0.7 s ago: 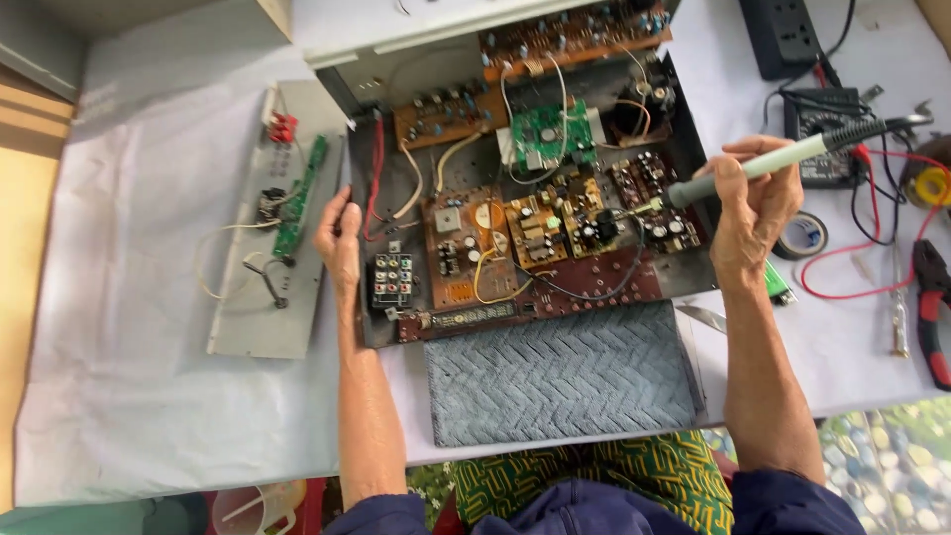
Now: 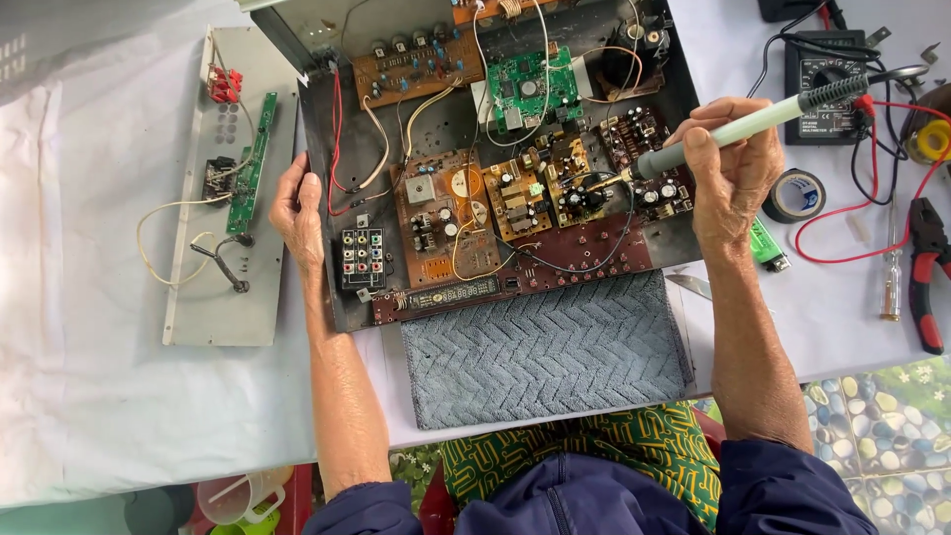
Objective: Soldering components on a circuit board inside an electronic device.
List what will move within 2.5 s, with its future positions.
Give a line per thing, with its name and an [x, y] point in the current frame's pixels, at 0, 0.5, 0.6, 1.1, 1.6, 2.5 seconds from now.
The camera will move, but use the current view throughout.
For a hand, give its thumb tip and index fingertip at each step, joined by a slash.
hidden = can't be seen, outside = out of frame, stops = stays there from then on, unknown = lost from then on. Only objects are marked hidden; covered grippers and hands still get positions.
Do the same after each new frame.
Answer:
soldering iron with white and gray handle: [731, 132] [720, 136] [716, 137] [702, 140] [679, 147] [678, 147]
right hand: [698, 124]/[704, 119] [678, 132]/[687, 127] [674, 137]/[680, 129] [663, 143]/[672, 131] [636, 153]/[645, 140] [639, 151]/[647, 138]

